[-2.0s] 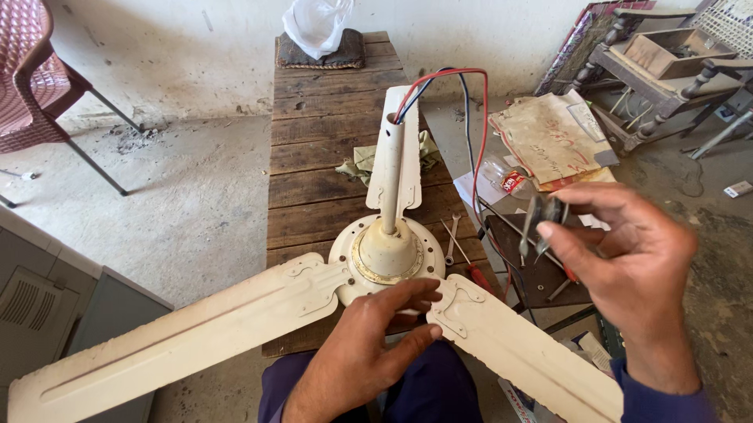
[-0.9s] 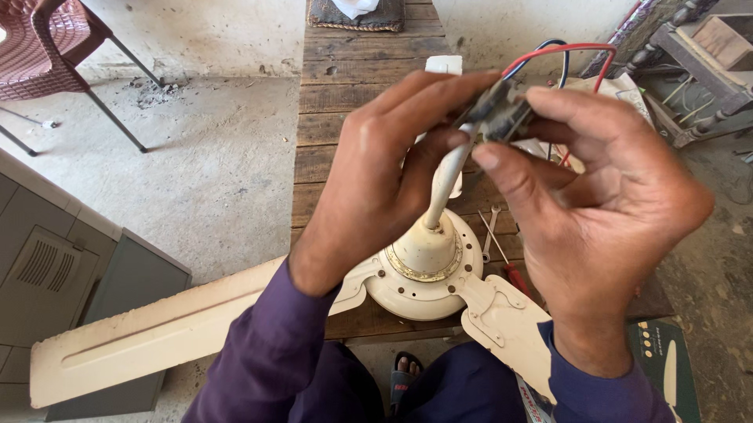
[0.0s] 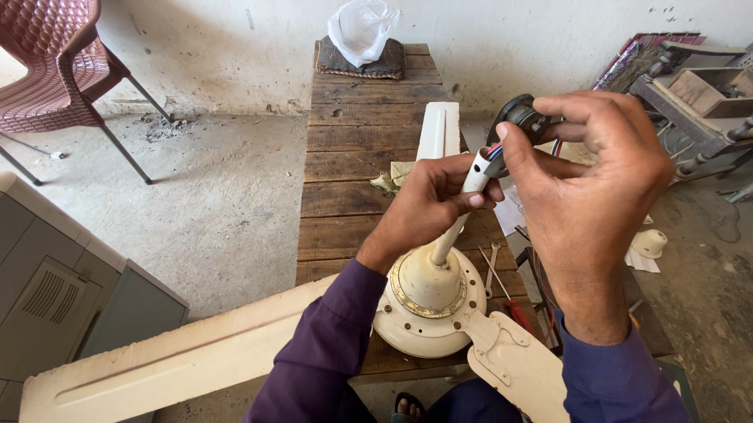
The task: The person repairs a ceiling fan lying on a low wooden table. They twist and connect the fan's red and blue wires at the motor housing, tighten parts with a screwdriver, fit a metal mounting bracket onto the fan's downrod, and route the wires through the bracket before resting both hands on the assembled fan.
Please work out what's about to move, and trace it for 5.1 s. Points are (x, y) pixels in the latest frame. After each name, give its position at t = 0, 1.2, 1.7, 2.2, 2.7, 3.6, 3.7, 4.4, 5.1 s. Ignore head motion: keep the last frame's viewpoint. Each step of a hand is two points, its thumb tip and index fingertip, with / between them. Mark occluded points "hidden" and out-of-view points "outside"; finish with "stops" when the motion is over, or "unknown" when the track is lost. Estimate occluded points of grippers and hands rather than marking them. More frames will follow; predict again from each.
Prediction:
cream ceiling fan with downrod and wires: (428, 291) (422, 305) (412, 305) (406, 303) (428, 303) (426, 298) (420, 297) (409, 308) (406, 307)
grey metal mounting bracket with rubber spool: (513, 129) (496, 141) (498, 145) (504, 142) (481, 143) (483, 145) (486, 142) (504, 147) (507, 141)
steel bolt: hidden hidden hidden hidden hidden hidden hidden (463, 189) (477, 179)
left hand: (482, 203)/(503, 170) (485, 182)/(500, 151) (484, 180)/(500, 156) (485, 178)/(495, 151) (478, 186)/(492, 170) (480, 188)/(492, 171) (482, 182)/(495, 168) (482, 185)/(487, 158) (478, 183)/(499, 144)
right hand: (511, 126)/(535, 107) (480, 131)/(512, 114) (508, 156)/(511, 110) (538, 133)/(535, 137) (682, 161)/(678, 152) (562, 300)/(566, 309) (579, 271)/(574, 275) (467, 194)/(476, 183) (462, 177)/(481, 192)

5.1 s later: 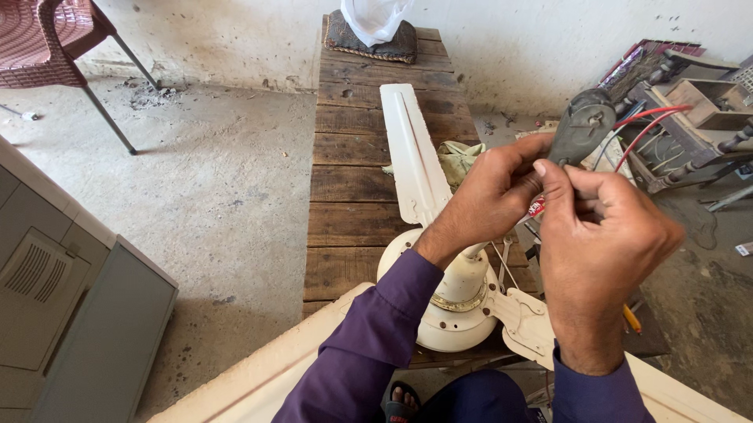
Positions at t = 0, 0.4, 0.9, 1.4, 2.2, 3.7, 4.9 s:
cream ceiling fan with downrod and wires: (453, 291) (458, 292) (466, 286) (483, 283) (508, 287) (512, 286) (514, 296)
grey metal mounting bracket with rubber spool: (581, 129) (587, 134) (585, 134) (580, 131) (556, 136) (538, 132) (539, 136)
steel bolt: (562, 165) (565, 171) hidden hidden hidden (519, 179) (525, 164)
left hand: (544, 171)/(570, 132) (550, 174)/(575, 134) (552, 165)/(580, 140) (548, 159)/(573, 146) (566, 164)/(544, 135) (521, 163)/(516, 152) (522, 172)/(517, 163)
right hand: (547, 161)/(565, 178) (557, 176)/(572, 172) (561, 170)/(566, 169) (563, 165)/(538, 184) (534, 164)/(540, 142) (521, 187)/(543, 157) (543, 180)/(549, 154)

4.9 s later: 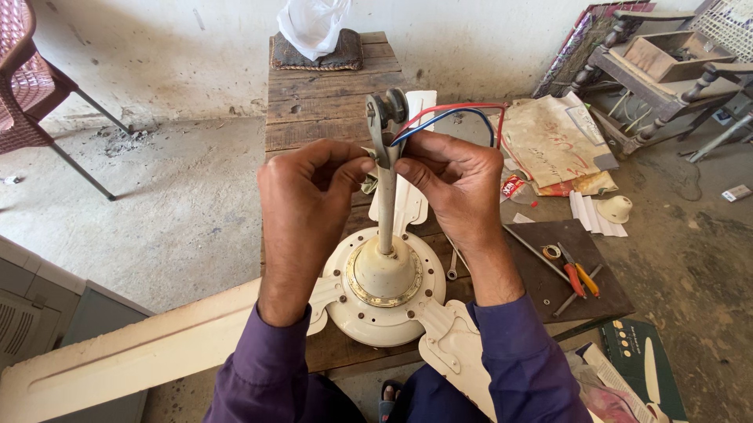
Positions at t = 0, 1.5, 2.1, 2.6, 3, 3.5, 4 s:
cream ceiling fan with downrod and wires: (385, 282) (397, 281) (411, 273) (428, 263) (405, 270) (393, 281) (388, 284)
grey metal mounting bracket with rubber spool: (385, 123) (383, 122) (371, 127) stops
small metal nut: (546, 302) (546, 302) (546, 302) (541, 307) (534, 290) (509, 230) (394, 153)
left hand: (367, 161)/(362, 153) (404, 153)/(382, 147) (389, 159)/(382, 151) (391, 157)/(388, 149) (383, 157)/(370, 146) (386, 164)/(374, 166) (389, 165)/(368, 160)
right hand: (398, 165)/(402, 139) (421, 161)/(411, 133) (550, 226)/(543, 219) (544, 312)/(541, 300) (540, 296)/(544, 291) (510, 239)/(508, 211) (398, 157)/(397, 145)

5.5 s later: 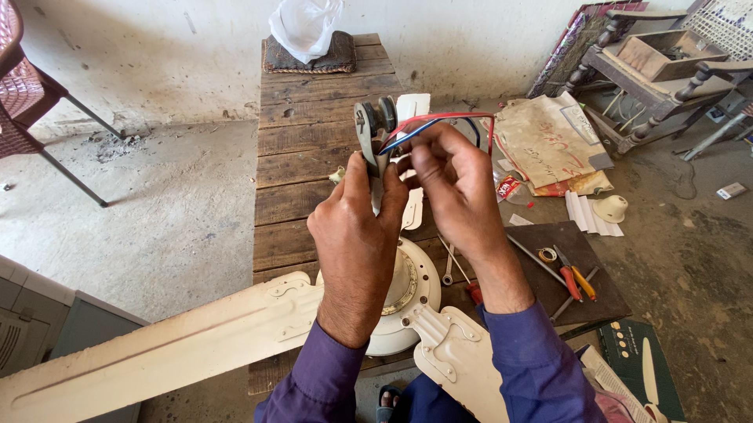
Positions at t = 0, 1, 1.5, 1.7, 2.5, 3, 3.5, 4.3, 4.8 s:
left hand: (392, 170)/(364, 155) (393, 170)/(365, 156) (393, 170)/(365, 154) (393, 170)/(368, 157) (394, 170)/(366, 154) (393, 170)/(366, 158) (394, 167)/(371, 165) (394, 168)/(370, 161) (397, 167)/(373, 167)
right hand: (417, 149)/(400, 138) (401, 154)/(393, 146) (399, 158)/(395, 140) (402, 144)/(392, 150) (400, 159)/(399, 137) stops

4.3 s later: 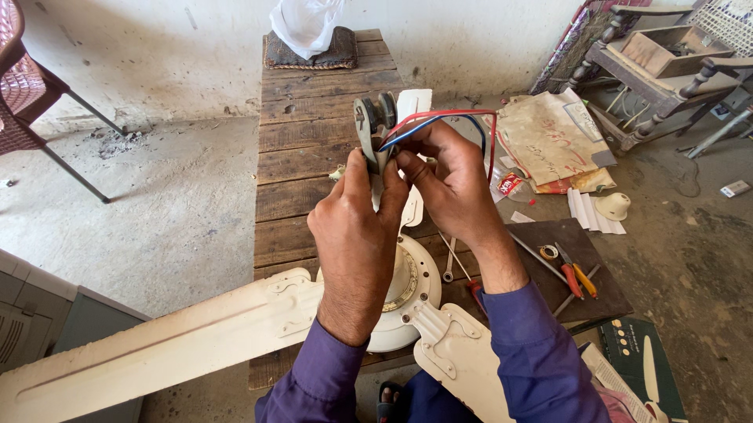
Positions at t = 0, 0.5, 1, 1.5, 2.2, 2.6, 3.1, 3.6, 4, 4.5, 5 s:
left hand: (394, 165)/(369, 157) (396, 164)/(372, 164) (399, 162)/(370, 162) (399, 165)/(364, 154) (398, 167)/(370, 163) (399, 165)/(371, 163) (398, 165)/(369, 159) (393, 167)/(368, 153) (393, 169)/(364, 150) (387, 166)/(371, 150) (372, 154)/(364, 150)
right hand: (398, 155)/(394, 138) (398, 157)/(393, 139) (396, 164)/(390, 140) (394, 167)/(392, 139) (395, 163)/(389, 144) (395, 163)/(391, 141) (395, 166)/(394, 139) (401, 154)/(391, 135) (398, 149)/(391, 146) (403, 136)/(399, 157) (409, 139)/(400, 142)

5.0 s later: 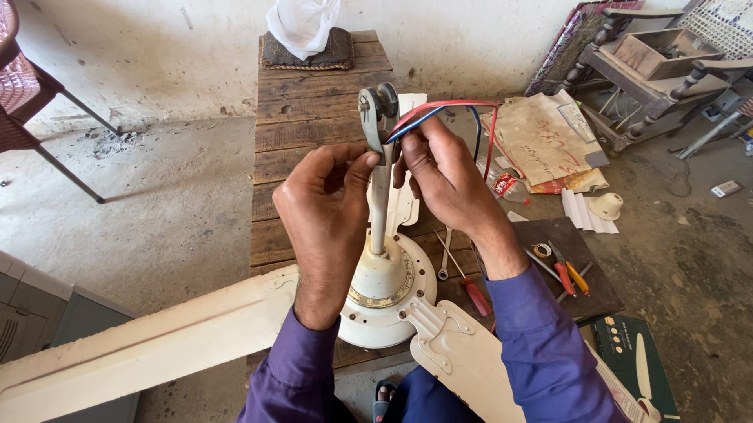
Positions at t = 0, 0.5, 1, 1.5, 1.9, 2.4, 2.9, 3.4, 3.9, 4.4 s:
grey metal mounting bracket with rubber spool: (376, 116) (379, 116) (380, 116) (377, 119) (377, 114) (381, 114) (383, 120) (369, 122) (374, 133) (370, 129)
left hand: (370, 152)/(363, 148) (368, 155)/(357, 157) (372, 152)/(360, 155) (353, 155)/(356, 149) (348, 155)/(349, 159) (369, 155)/(353, 167) (347, 156)/(350, 158) (367, 160)/(343, 176) (341, 163)/(340, 172) (367, 163)/(352, 177)
right hand: (407, 138)/(398, 140) (399, 143)/(395, 148) (412, 147)/(400, 143) (406, 149)/(399, 149) (398, 143)/(401, 149) (400, 142)/(403, 150) (398, 145)/(398, 154) (399, 152)/(392, 144) (391, 151)/(391, 161) (389, 151)/(384, 158)

